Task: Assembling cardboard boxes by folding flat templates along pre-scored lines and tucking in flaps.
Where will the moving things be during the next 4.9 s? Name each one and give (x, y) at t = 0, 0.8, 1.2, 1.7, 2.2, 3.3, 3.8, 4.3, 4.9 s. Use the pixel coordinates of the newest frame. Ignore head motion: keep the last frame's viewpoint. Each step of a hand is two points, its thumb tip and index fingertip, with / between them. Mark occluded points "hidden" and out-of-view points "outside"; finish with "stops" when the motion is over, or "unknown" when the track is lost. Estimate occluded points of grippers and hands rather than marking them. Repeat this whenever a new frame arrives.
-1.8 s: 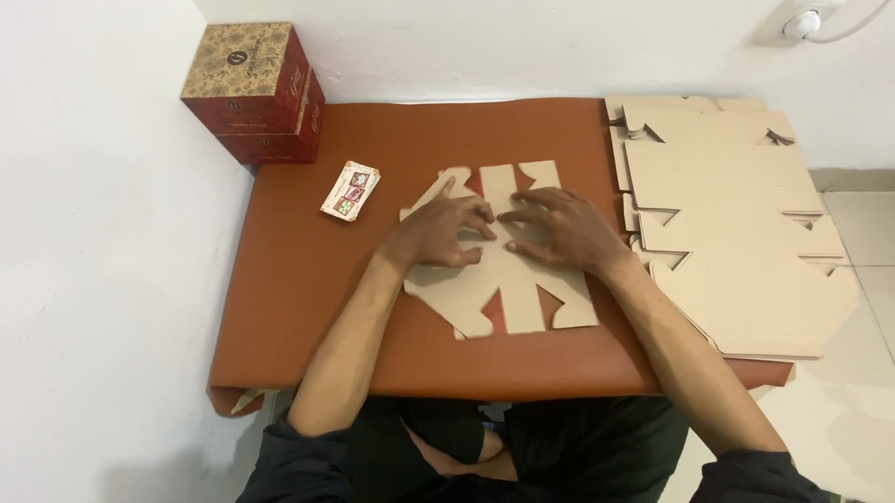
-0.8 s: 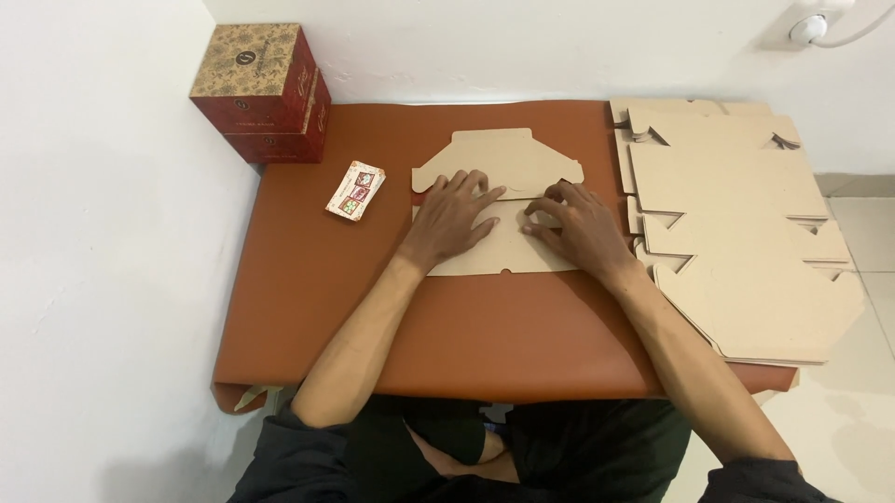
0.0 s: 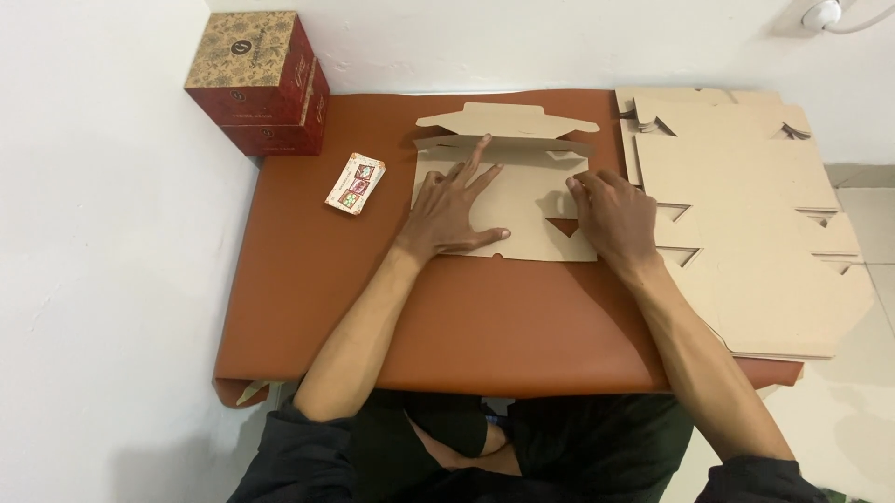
left hand: (506, 233)/(501, 168) (500, 211)/(513, 201) (504, 232)/(507, 218) (501, 233)/(504, 218) (500, 232)/(505, 218) (437, 175)/(421, 203) (474, 180)/(472, 201) (461, 206)/(462, 202) (451, 218)/(447, 216)
right hand: (572, 185)/(578, 184) (540, 214)/(530, 209) (544, 225)/(543, 219) (542, 231)/(543, 224) (540, 240)/(545, 231) (517, 245)/(536, 229) (517, 246)/(518, 215) (517, 246)/(499, 241) (515, 244)/(499, 241)

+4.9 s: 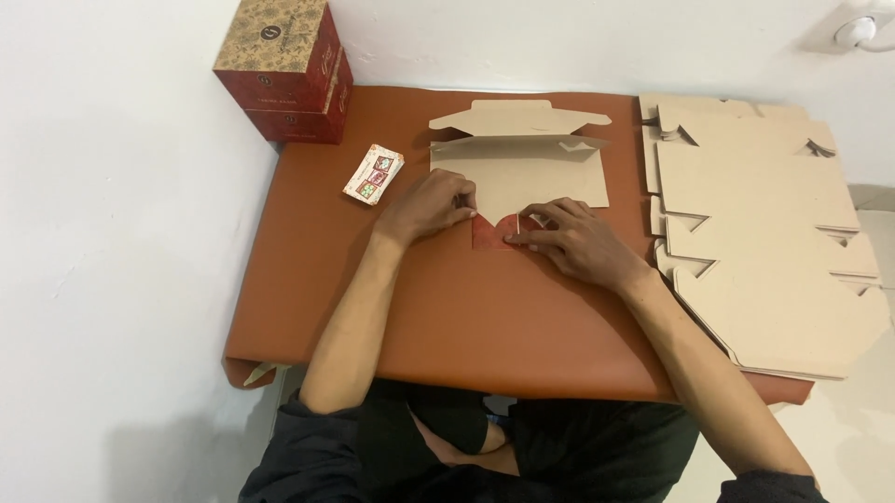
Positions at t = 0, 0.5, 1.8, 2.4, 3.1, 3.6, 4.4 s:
left hand: (468, 215)/(464, 213) (467, 228)/(467, 224) (505, 247)/(514, 188) (493, 228)/(489, 205) (501, 232)/(493, 203) (492, 203)/(495, 185) (518, 222)/(522, 182)
right hand: (532, 246)/(516, 242) (530, 245)/(516, 242) (551, 228)/(541, 184) (565, 222)/(561, 204) (552, 219)/(551, 209) (546, 206)/(544, 182) (525, 227)/(539, 181)

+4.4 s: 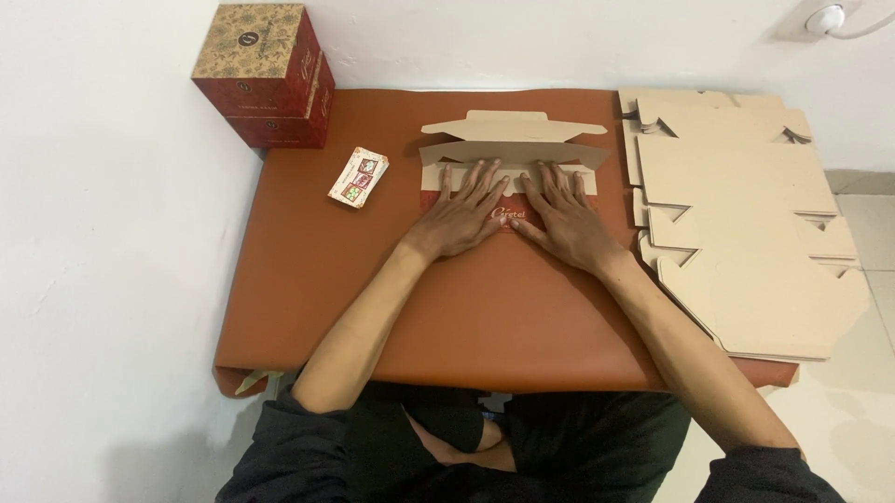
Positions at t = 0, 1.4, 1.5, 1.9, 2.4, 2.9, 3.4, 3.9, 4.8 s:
red and tan cardboard box template: (509, 176) (515, 189) (513, 194) (514, 202) stops
left hand: (504, 219)/(506, 179) (486, 260)/(497, 254) (483, 271)/(497, 262) (510, 260)/(526, 211) (517, 267)/(527, 214) (519, 268)/(528, 213) (519, 269)/(535, 181) (520, 271)/(522, 205) (516, 273)/(517, 207)
right hand: (511, 223)/(523, 178) (617, 154)/(579, 138) (608, 153)/(577, 140) (581, 161)/(576, 158) (583, 158)/(575, 162) (607, 150)/(583, 137) (557, 193)/(545, 180) (554, 207)/(550, 195) (550, 214)/(552, 210)

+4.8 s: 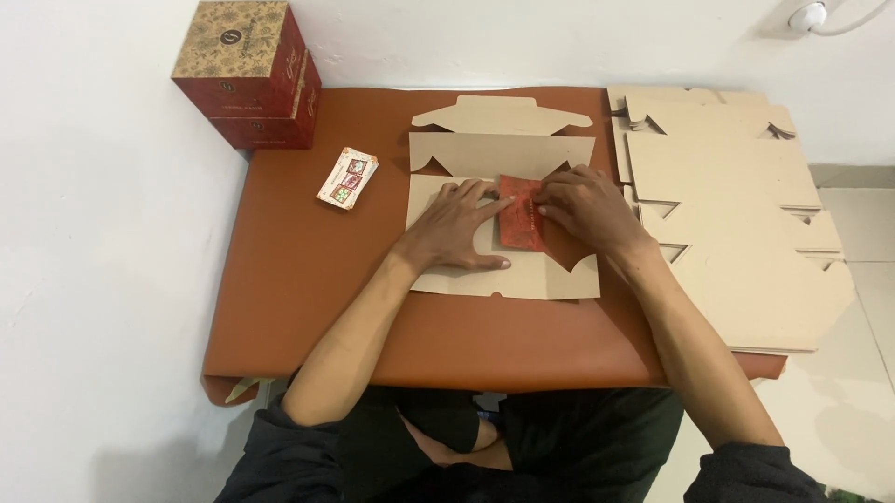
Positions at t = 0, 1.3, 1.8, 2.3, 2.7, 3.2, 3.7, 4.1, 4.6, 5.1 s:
left hand: (508, 271)/(508, 205) (505, 267)/(509, 200) (433, 173)/(424, 182) (452, 176)/(459, 149) (471, 213)/(479, 166) (465, 201)/(468, 189) (455, 198)/(461, 166) (456, 209)/(465, 175) (460, 234)/(463, 182) (457, 248)/(463, 186)
right hand: (542, 211)/(544, 207) (532, 247)/(530, 213) (521, 231)/(519, 223) (524, 231)/(520, 207) (528, 226)/(514, 198) (488, 241)/(484, 210) stops

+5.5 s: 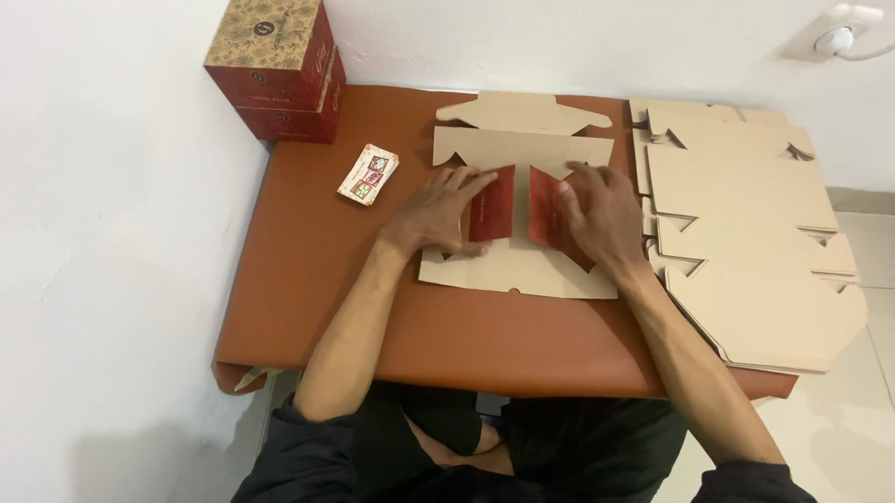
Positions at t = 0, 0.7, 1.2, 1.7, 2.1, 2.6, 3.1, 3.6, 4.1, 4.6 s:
red and tan cardboard box template: (520, 200) (516, 203) (575, 169) (568, 176) (567, 174) (569, 175) (565, 173) (565, 172) (561, 169) (553, 164)
left hand: (485, 259)/(492, 180) (435, 229)/(469, 161) (474, 229)/(501, 204) (458, 240)/(488, 213) (496, 200)/(498, 185) (509, 204)/(516, 189) (514, 207)/(516, 194) (517, 208)/(518, 195) (516, 203)/(522, 183) (497, 186)/(499, 168)
right hand: (561, 189)/(567, 164) (588, 172)/(607, 140) (662, 168)/(682, 160) (550, 198)/(558, 171) (557, 197)/(548, 192) (552, 201)/(541, 196) (537, 207)/(539, 193) (540, 210)/(545, 182) (553, 205)/(558, 158) (599, 230)/(572, 201)

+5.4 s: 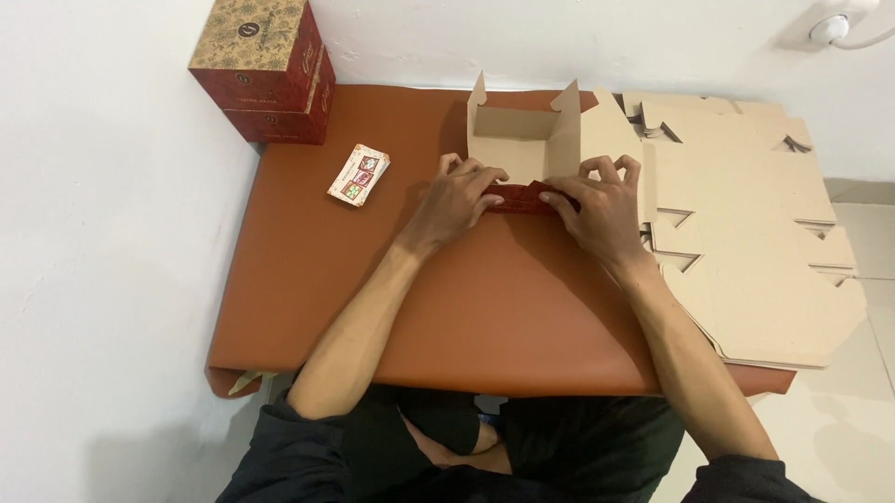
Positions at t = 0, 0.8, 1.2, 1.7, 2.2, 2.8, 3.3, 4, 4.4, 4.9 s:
red and tan cardboard box template: (534, 154) (534, 155) (528, 147) (526, 167) (533, 181) (513, 154) (512, 154) (523, 143) (519, 148) (504, 156)
left hand: (501, 200)/(504, 177) (507, 203)/(511, 180) (520, 201)/(522, 177) (472, 172)/(487, 158) (480, 213)/(504, 190) (498, 203)/(502, 184) (505, 205)/(513, 168) (483, 203)/(499, 197) (501, 188)/(498, 180) (504, 187)/(519, 170)
right hand: (545, 192)/(550, 181) (538, 202)/(551, 182) (532, 204)/(531, 181) (550, 192)/(559, 200) (609, 155)/(588, 159) (544, 209)/(549, 203) (535, 201)/(543, 189) (548, 190)/(561, 176) (544, 198)/(554, 183) (531, 211)/(538, 192)

